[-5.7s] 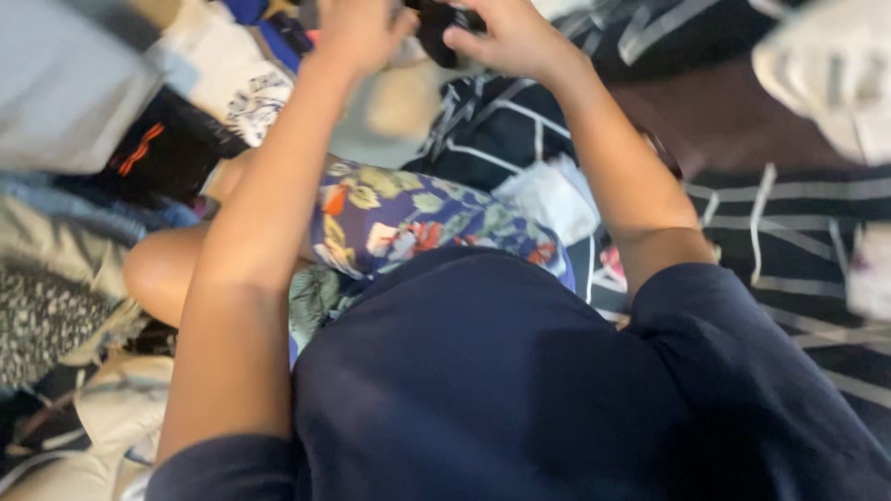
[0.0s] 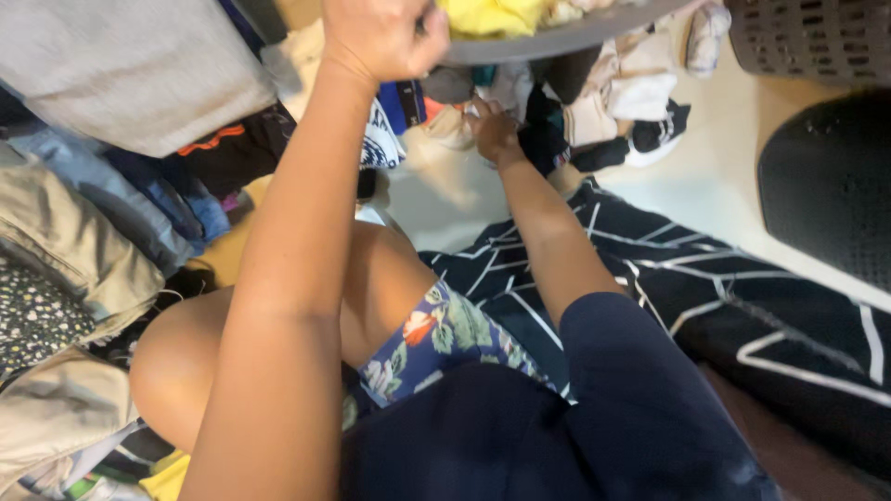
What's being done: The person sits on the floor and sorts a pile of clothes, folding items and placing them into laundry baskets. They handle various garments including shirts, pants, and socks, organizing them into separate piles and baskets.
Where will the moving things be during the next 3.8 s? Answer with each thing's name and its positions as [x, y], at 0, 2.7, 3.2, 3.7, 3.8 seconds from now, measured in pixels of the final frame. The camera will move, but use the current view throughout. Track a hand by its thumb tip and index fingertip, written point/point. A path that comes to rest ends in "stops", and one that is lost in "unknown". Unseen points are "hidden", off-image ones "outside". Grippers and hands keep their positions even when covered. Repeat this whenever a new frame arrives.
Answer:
beige folded socks: [448, 128] [426, 148] [439, 158] stops
right hand: [468, 119]/[463, 110] [447, 153]/[435, 144] [455, 152]/[449, 146] [472, 157]/[479, 140] [467, 161]/[474, 133]

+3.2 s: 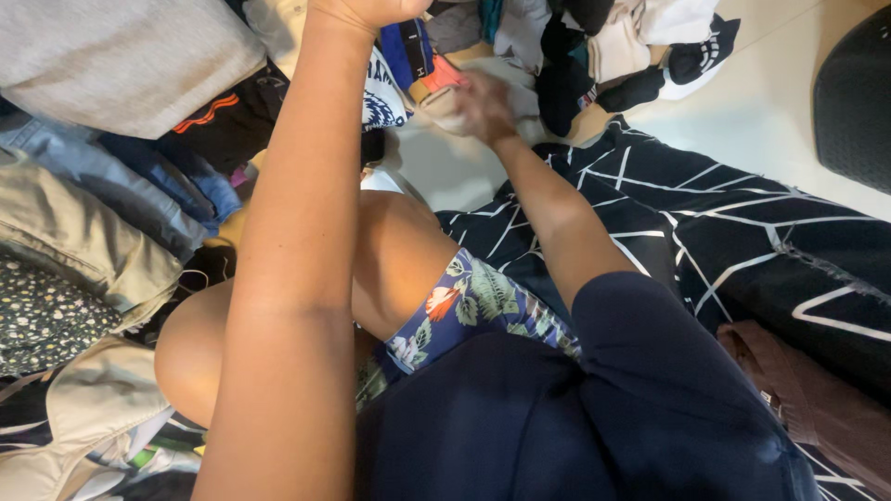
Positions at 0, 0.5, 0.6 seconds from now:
right hand: [465, 103]/[458, 96] [484, 107]/[491, 86] [478, 113]/[485, 79]

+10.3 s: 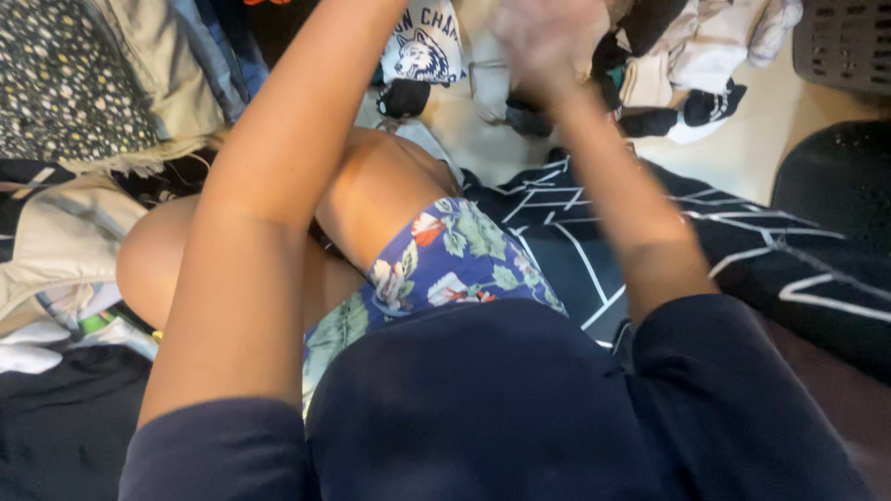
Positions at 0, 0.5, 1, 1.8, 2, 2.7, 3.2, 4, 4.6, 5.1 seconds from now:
folded clothes stack topped by white wolf-print shirt: [425, 35] [425, 35] [425, 35] [411, 1] [407, 8] [510, 17] [571, 46] outside outside hidden
black rolled socks: [404, 97] [407, 100] [574, 48] [583, 39] [583, 39] hidden hidden hidden hidden hidden
dark navy folded socks: hidden hidden [364, 43] [353, 32] [351, 30] [430, 23] [412, 1] stops

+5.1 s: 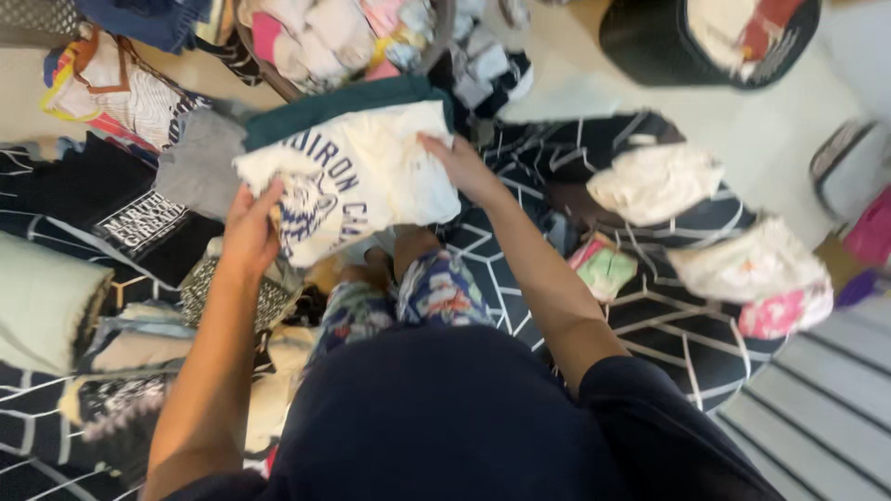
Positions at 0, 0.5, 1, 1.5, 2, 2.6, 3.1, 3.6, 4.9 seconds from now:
folded clothes stack topped by white wolf-print shirt: [355, 174] [410, 156] [486, 64] outside outside hidden hidden hidden hidden
left hand: [278, 186]/[276, 167] [343, 147]/[344, 136] [436, 97]/[415, 23] outside outside outside [571, 218]/[594, 237] [509, 372]/[512, 394] [444, 371]/[456, 384]
right hand: [422, 141]/[414, 139] [472, 157]/[478, 128] [532, 91]/[559, 62] outside outside outside [577, 275]/[587, 261] [454, 393]/[469, 394] [401, 397]/[415, 389]

